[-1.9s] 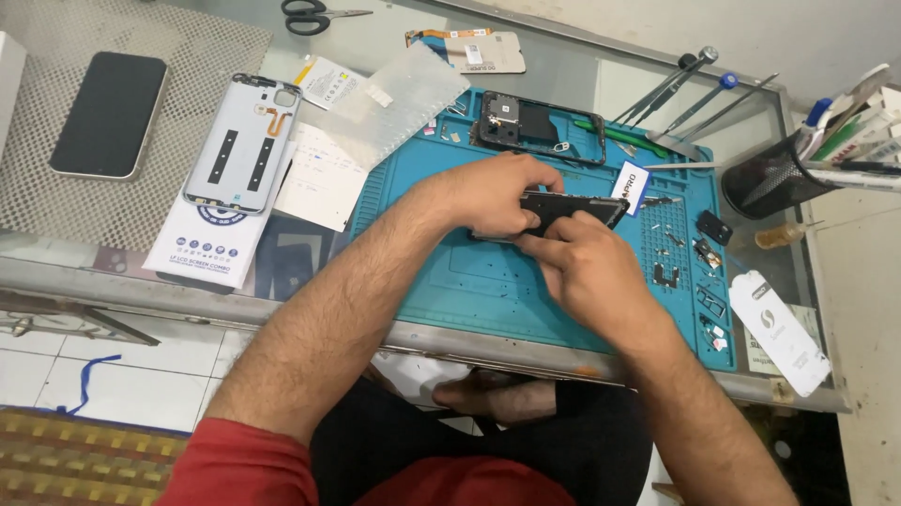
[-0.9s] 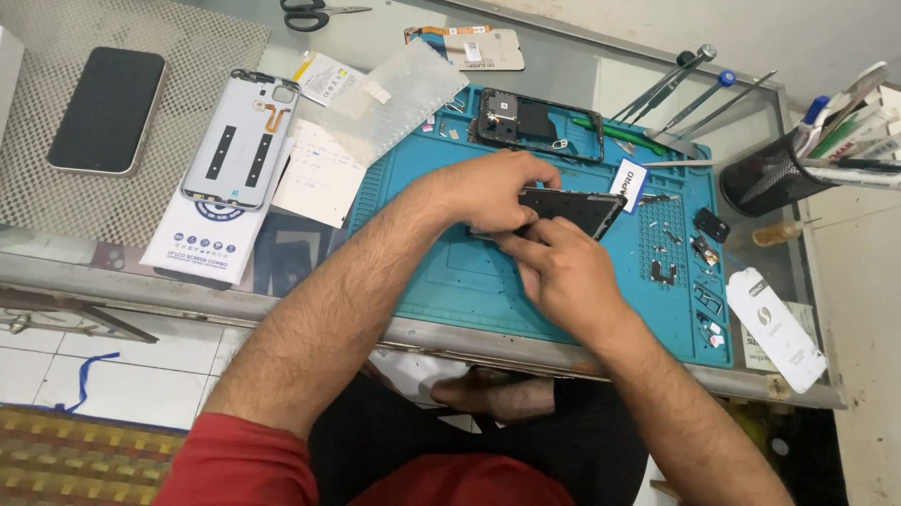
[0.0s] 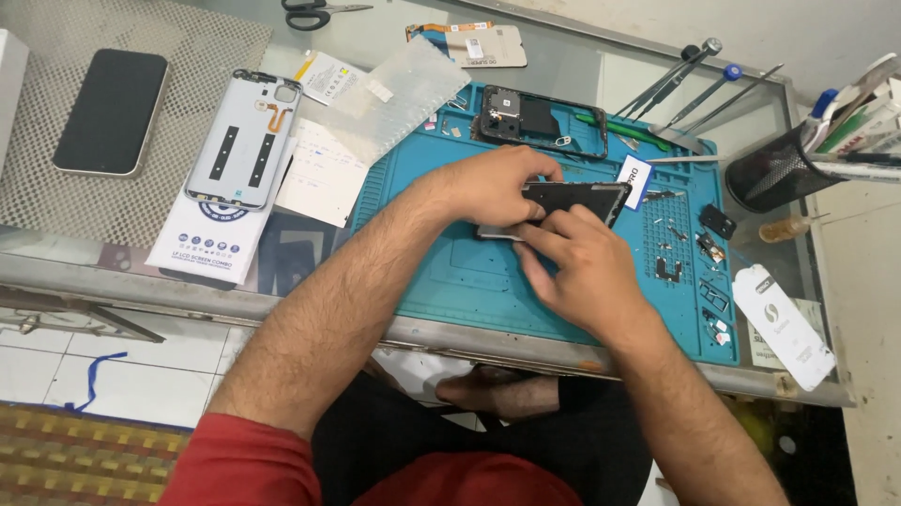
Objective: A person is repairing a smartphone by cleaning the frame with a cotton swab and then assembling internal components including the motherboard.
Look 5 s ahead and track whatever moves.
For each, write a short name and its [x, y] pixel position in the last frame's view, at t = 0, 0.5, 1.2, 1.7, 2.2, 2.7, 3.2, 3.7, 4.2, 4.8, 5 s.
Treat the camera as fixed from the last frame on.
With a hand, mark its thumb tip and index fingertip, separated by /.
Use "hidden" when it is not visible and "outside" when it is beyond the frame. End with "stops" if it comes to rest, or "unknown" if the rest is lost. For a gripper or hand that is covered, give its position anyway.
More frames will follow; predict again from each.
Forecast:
black and silver phone frame: [558, 205] [586, 161] [620, 109] [630, 130] [612, 123] [598, 129] [601, 133] [597, 182] [588, 196] stops
thin metal scalpel: [510, 236] [530, 261] [608, 253] [627, 251] [622, 260] [604, 251] [603, 261] [737, 243] [754, 242] [746, 242] [738, 241]
left hand: [545, 208]/[559, 195] [567, 175]/[583, 156] [591, 144]/[593, 104] [605, 173]/[621, 111] [599, 163]/[618, 111] [534, 93]/[623, 111] [548, 95]/[641, 122] [588, 129]/[633, 187] [589, 144]/[626, 205] [591, 150]/[622, 207] [603, 149]/[626, 211]
right hand: [521, 246]/[514, 237] [547, 245]/[524, 239] [575, 240]/[578, 232] [603, 226]/[596, 230] [597, 230]/[595, 212] [566, 234]/[589, 244] [564, 238]/[585, 249] [705, 184]/[698, 174] [690, 196]/[694, 160] [686, 192]/[682, 174] [678, 190]/[673, 176]

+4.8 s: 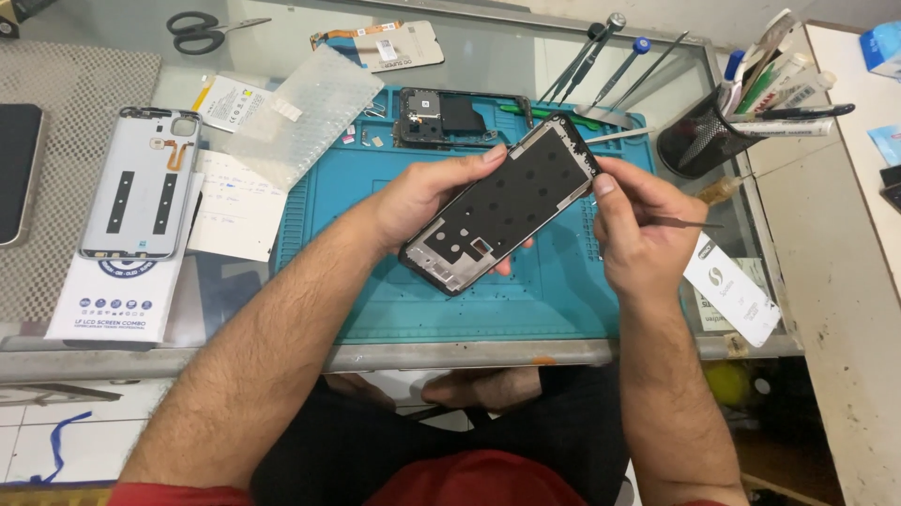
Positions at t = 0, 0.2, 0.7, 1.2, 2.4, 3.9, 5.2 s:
black and silver phone frame: [501, 205] [499, 207] [509, 144] [447, 144] [468, 169] [464, 168] [461, 167]
thin metal scalpel: [670, 221] [663, 220] [659, 209] [553, 251] [490, 242] [478, 245] [475, 244]
left hand: [498, 151]/[543, 203] [504, 151]/[544, 209] [407, 137]/[508, 77] [397, 74]/[493, 106] [432, 68]/[524, 137] [424, 67]/[509, 135] [423, 75]/[508, 141]
right hand: [607, 177]/[601, 159] [600, 176]/[594, 161] [584, 189]/[581, 198] [536, 252]/[530, 233] [499, 245]/[481, 239] [485, 253]/[471, 243] [485, 249]/[472, 244]

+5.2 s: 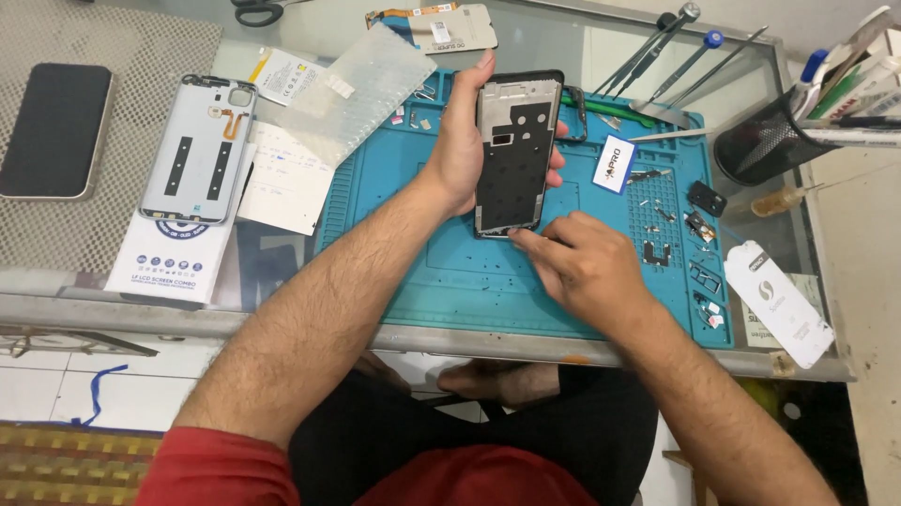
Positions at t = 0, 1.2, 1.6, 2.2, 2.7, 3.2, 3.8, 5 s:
black and silver phone frame: [515, 155] [520, 155] [522, 156] [500, 136] [501, 130] [495, 123] stops
thin metal scalpel: [518, 235] [518, 233] [515, 237] [516, 270] [525, 264] [539, 260] [535, 258] [546, 254]
left hand: [488, 56]/[566, 131] [495, 57]/[573, 113] [494, 57]/[569, 121] [436, 63]/[544, 97] [434, 67]/[545, 91] [420, 53]/[544, 83] [414, 69]/[543, 84] [414, 68]/[540, 81]
right hand: [527, 241]/[515, 234] [533, 242]/[512, 232] [524, 245]/[507, 238] [546, 238]/[517, 239] [536, 246]/[514, 243] [519, 255]/[524, 240] [535, 234]/[522, 232] [543, 235]/[529, 243]

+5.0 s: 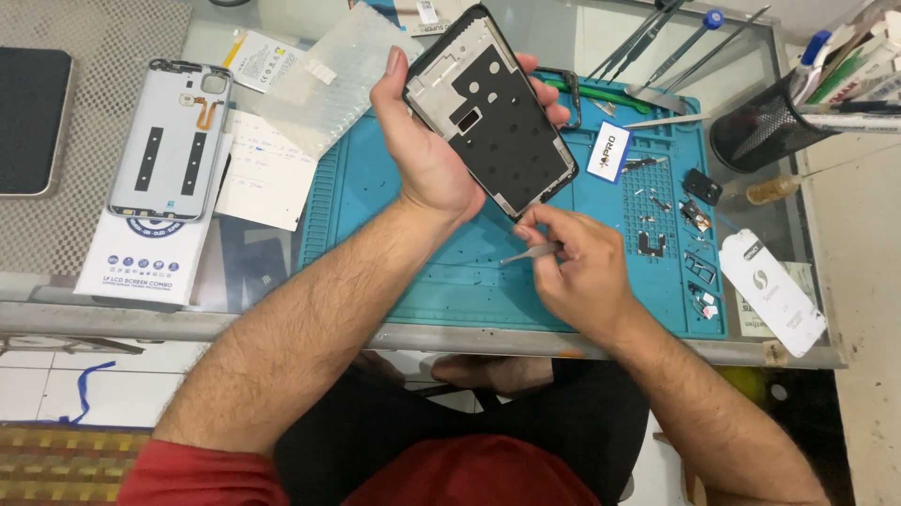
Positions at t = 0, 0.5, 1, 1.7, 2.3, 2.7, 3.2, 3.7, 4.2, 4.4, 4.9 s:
black and silver phone frame: [490, 114] [482, 117] [519, 150] [521, 152] [516, 150] [515, 147] [509, 142] stops
thin metal scalpel: [541, 250] [569, 225] [560, 228] [558, 233] [538, 236] [562, 221] [537, 236] [537, 239] [533, 240] [525, 241] [545, 226]
left hand: [398, 55]/[534, 69] [413, 43]/[535, 74] [510, 55]/[579, 124] [519, 57]/[582, 130] [505, 55]/[573, 133] [501, 55]/[575, 121] [485, 51]/[560, 106] [476, 49]/[552, 118] [477, 52]/[554, 123] [479, 51]/[555, 123] [483, 53]/[558, 113]
right hand: [537, 230]/[523, 239] [539, 244]/[545, 208] [560, 238]/[554, 227] [551, 237]/[543, 232] [547, 239]/[534, 233] [561, 226]/[561, 220] [549, 238]/[533, 230] [551, 247]/[534, 237] [545, 249]/[528, 237] [539, 249]/[519, 238] [551, 236]/[540, 225]

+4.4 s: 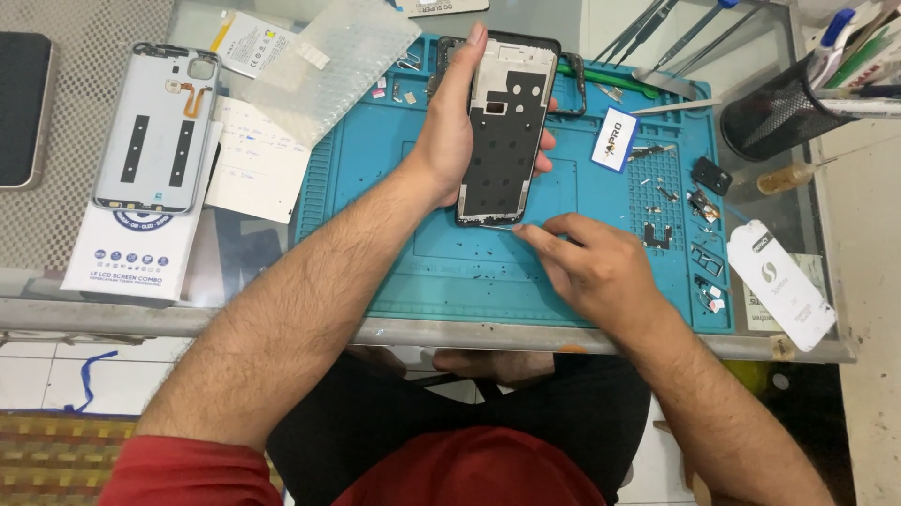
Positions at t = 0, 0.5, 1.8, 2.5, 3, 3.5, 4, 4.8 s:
black and silver phone frame: [507, 129] [509, 130] [475, 89] [505, 86] [525, 80] [511, 71] [477, 60] [484, 68]
thin metal scalpel: [525, 232] [546, 217] [556, 208] [575, 215] stops
white and purple toothbrush: hidden hidden hidden hidden hidden hidden [606, 227] [583, 210]
left hand: [476, 30]/[558, 109] [481, 33]/[560, 98] [446, 20]/[522, 70] [480, 45]/[538, 70] [510, 42]/[552, 62] [460, 37]/[552, 41] [442, 52]/[540, 36] [431, 51]/[548, 38]
right hand: [540, 241]/[519, 230] [553, 227]/[541, 216] [557, 218]/[565, 201] [584, 289]/[575, 281] [876, 34]/[896, 64] unknown

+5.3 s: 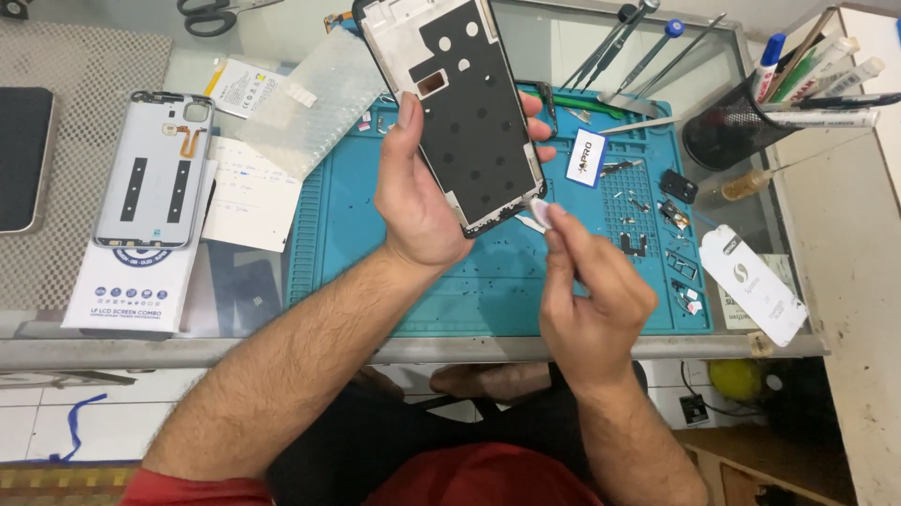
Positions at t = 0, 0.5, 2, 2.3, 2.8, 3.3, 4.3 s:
black and silver phone frame: [455, 111] [458, 107] [463, 110] [467, 109] [469, 106] [508, 116] [528, 131]
white and purple toothbrush: [552, 228] [518, 253] [526, 243] [502, 254] [507, 263] [635, 242] [578, 223]
left hand: [409, 96]/[511, 80] [410, 96]/[512, 81] [406, 112]/[515, 87] [409, 115]/[517, 86] [421, 114]/[523, 87] [448, 118]/[553, 104] [479, 111]/[564, 130]
right hand: [545, 239]/[544, 214] [523, 252]/[522, 229] [529, 251]/[521, 227] [513, 253]/[500, 229] [520, 265]/[503, 245] [613, 241]/[620, 211] [576, 226]/[553, 215]

